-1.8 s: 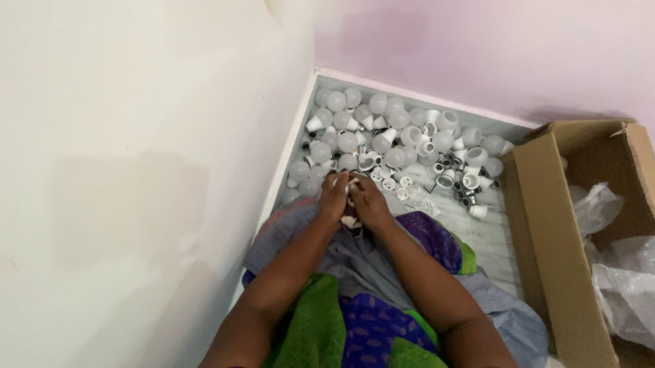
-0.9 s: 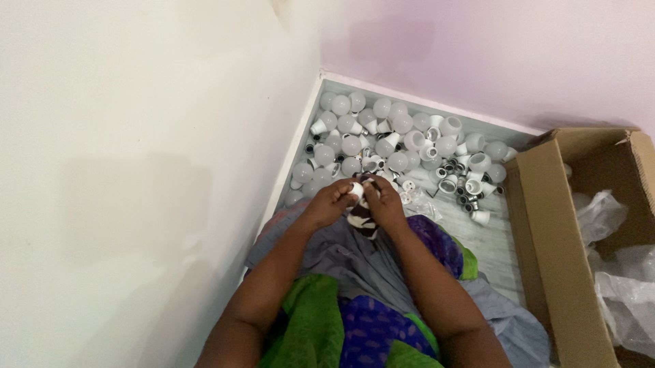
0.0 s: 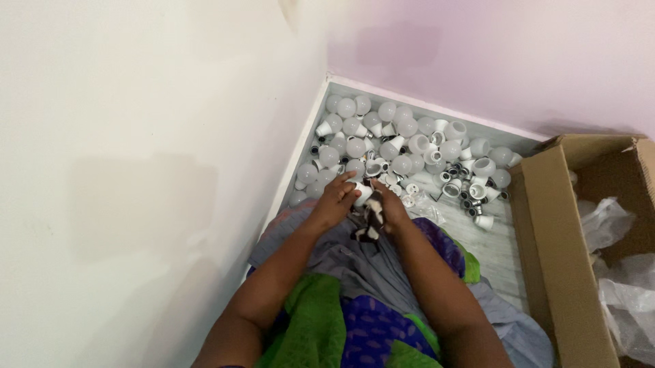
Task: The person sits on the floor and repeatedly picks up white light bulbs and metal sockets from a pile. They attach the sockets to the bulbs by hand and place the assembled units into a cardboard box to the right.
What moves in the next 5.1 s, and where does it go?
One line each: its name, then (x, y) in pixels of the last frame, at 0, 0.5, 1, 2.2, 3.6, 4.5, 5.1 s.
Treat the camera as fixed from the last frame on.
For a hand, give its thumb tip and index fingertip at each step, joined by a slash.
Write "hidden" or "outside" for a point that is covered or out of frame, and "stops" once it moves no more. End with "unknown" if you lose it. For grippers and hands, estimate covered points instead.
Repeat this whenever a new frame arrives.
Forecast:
brown and white patterned cloth: (369, 217) (379, 214) (375, 210) (585, 247) hidden (396, 213) (396, 208)
left hand: (358, 193)/(356, 194) (359, 196)/(356, 193) (359, 194)/(361, 190) (391, 229)/(393, 224) (368, 250)/(363, 238) (361, 233)/(360, 214) (368, 240)/(371, 231)
right hand: (375, 181)/(363, 184) (382, 179)/(369, 185) (383, 181)/(368, 187) (622, 243)/(650, 233) (421, 241)/(427, 234) (395, 214)/(396, 212) (397, 186)/(392, 167)

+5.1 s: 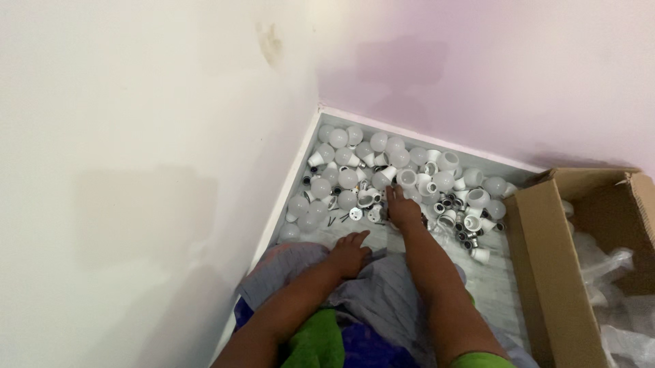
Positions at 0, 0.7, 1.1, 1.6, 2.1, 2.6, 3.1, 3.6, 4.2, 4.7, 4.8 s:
brown and white patterned cloth: (393, 230) (392, 223) (373, 242) (378, 255) (368, 232) (376, 255) (372, 226) (373, 232) (359, 248) (370, 241) (366, 244)
frosted bulb dome: hidden (368, 225) (369, 251) (366, 248) (361, 239) (366, 232) (369, 247) (358, 240) (349, 236) (358, 223) (352, 229)
left hand: (365, 262)/(368, 253) (369, 237)/(369, 231) (364, 269)/(362, 262) (359, 264)/(360, 256) (370, 258)/(368, 235) (365, 252)/(368, 238) (377, 261)/(368, 254) (366, 227)/(352, 217) (350, 219)/(351, 214) (350, 221)/(357, 208) (351, 216)/(351, 215)
right hand: (394, 207)/(389, 188) (400, 216)/(390, 198) (376, 220)/(362, 223) (368, 223)/(357, 227) (371, 228)/(370, 223) (383, 212)/(366, 225) (385, 210)/(373, 211) (372, 233)/(374, 217) (347, 258)/(349, 221) (356, 244)/(376, 202) (352, 248)/(362, 212)

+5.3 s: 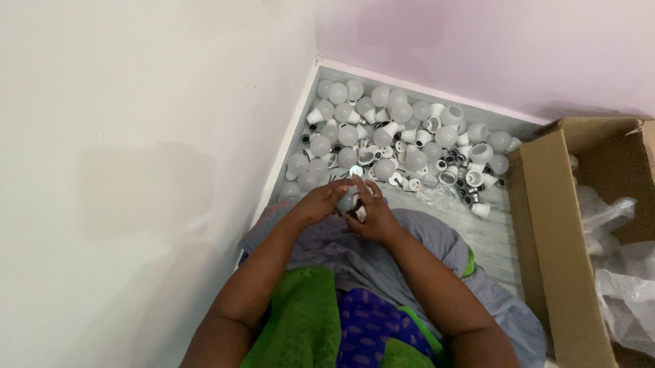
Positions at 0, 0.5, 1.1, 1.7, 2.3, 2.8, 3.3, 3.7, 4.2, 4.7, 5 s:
brown and white patterned cloth: (359, 210) (358, 206) (576, 222) (477, 186) (338, 191) (341, 202) (350, 180) (357, 195) (332, 213) (344, 199) (341, 200)
frosted bulb dome: (348, 198) (339, 188) (642, 222) hidden hidden hidden hidden hidden hidden hidden hidden
frosted bulb dome: (291, 191) (291, 191) hidden hidden (337, 193) (342, 202) (347, 211) (338, 187) (323, 200) (340, 183) (333, 186)
left hand: (344, 187)/(350, 184) (331, 181)/(335, 175) (300, 189)/(296, 180) (302, 188)/(307, 177) (335, 191)/(337, 173) (341, 207)/(338, 186) (360, 221)/(351, 183) (340, 187)/(335, 174) (316, 174)/(333, 182) (335, 182)/(342, 177) (325, 176)/(342, 179)
right hand: (348, 216)/(355, 175) (346, 205)/(347, 190) (623, 223)/(642, 224) (493, 167)/(521, 170) (345, 184)/(345, 172) (337, 182)/(339, 169) (342, 179)/(348, 177) (355, 176)/(365, 167) (327, 219)/(321, 183) (334, 198)/(351, 163) (332, 201)/(341, 166)

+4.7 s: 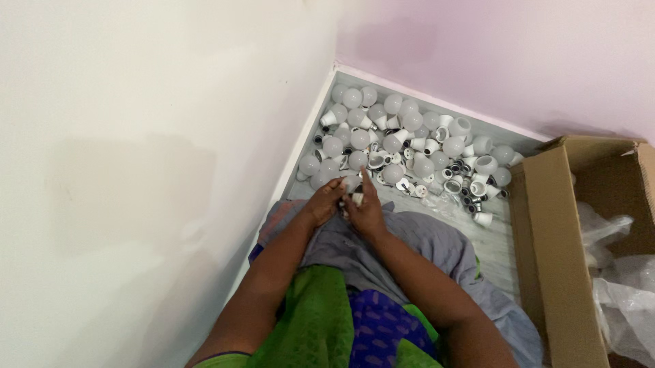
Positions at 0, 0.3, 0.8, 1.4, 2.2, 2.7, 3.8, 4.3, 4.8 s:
brown and white patterned cloth: (354, 200) (350, 201) (342, 208) (350, 200) (382, 185) (611, 238) (353, 198) (364, 211) (359, 204)
frosted bulb dome: (351, 185) (344, 187) (339, 195) (343, 188) (368, 174) (625, 226) hidden hidden hidden
white light bulb: (309, 165) (309, 165) (309, 165) (309, 165) (309, 165) hidden (345, 189) (351, 195) (342, 186)
left hand: (344, 184)/(351, 180) (335, 178)/(350, 182) (335, 176)/(350, 189) (335, 174)/(353, 181) (341, 177)/(342, 175) (314, 181)/(316, 161) (342, 197)/(345, 179) (346, 198)/(352, 181) (346, 196)/(340, 172)
right hand: (344, 199)/(363, 166) (342, 202)/(353, 169) (341, 213)/(340, 178) (341, 202)/(353, 165) (366, 188)/(374, 179) (612, 238)/(622, 233) (347, 211)/(354, 176) (355, 213)/(357, 180) (362, 183)/(353, 190)

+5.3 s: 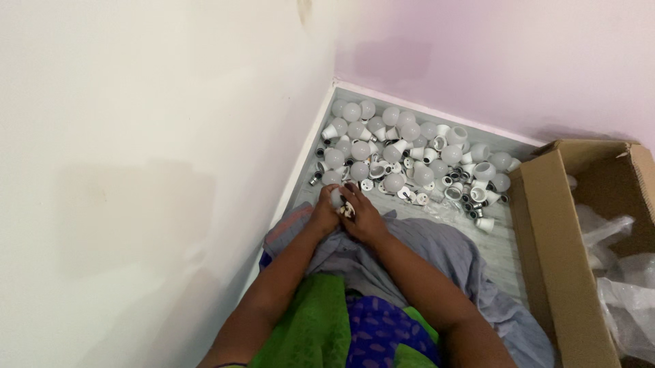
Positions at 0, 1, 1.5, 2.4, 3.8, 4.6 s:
brown and white patterned cloth: (347, 209) (364, 194) (358, 203) (368, 203) (375, 193) (360, 206)
white light bulb: (337, 198) (342, 195) (331, 190) (355, 188) hidden hidden
left hand: (348, 210)/(337, 184) (354, 209)/(334, 182) (334, 187)/(335, 188) (343, 196)/(351, 194) (333, 211)/(332, 195) (354, 218)/(348, 198)
right hand: (338, 213)/(343, 188) (361, 193)/(367, 187) (354, 204)/(354, 189) (359, 200)/(368, 179) (367, 202)/(381, 177) (355, 199)/(357, 188)

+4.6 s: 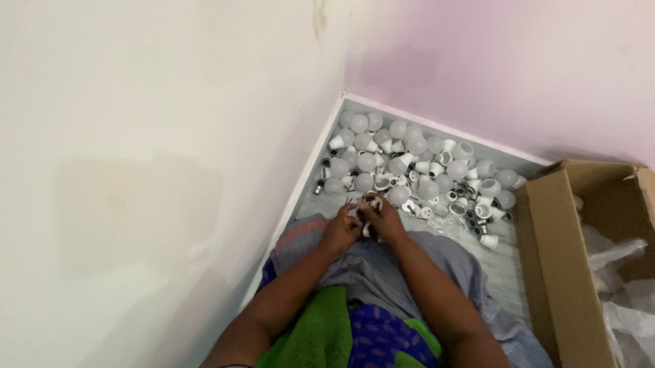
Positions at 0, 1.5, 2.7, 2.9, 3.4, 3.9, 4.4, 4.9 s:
brown and white patterned cloth: (366, 215) (369, 224) (359, 227) (363, 222) (362, 214) (402, 212) (621, 272) (521, 274)
frosted white bulb: (355, 214) (355, 209) (355, 213) (358, 212) (352, 211) (398, 187) hidden hidden
left hand: (360, 226)/(355, 206) (360, 219)/(355, 211) (347, 204)/(354, 200) (350, 200)/(349, 207) (347, 200)/(350, 199) (362, 213)/(356, 200) (331, 228)/(324, 218) (300, 184)/(297, 186)
right hand: (362, 207)/(364, 196) (373, 198)/(369, 203) (354, 236)/(352, 224) (363, 235)/(363, 227) (355, 226)/(361, 213) (397, 205)/(398, 204) (608, 270)/(636, 261) (501, 270)/(499, 263)

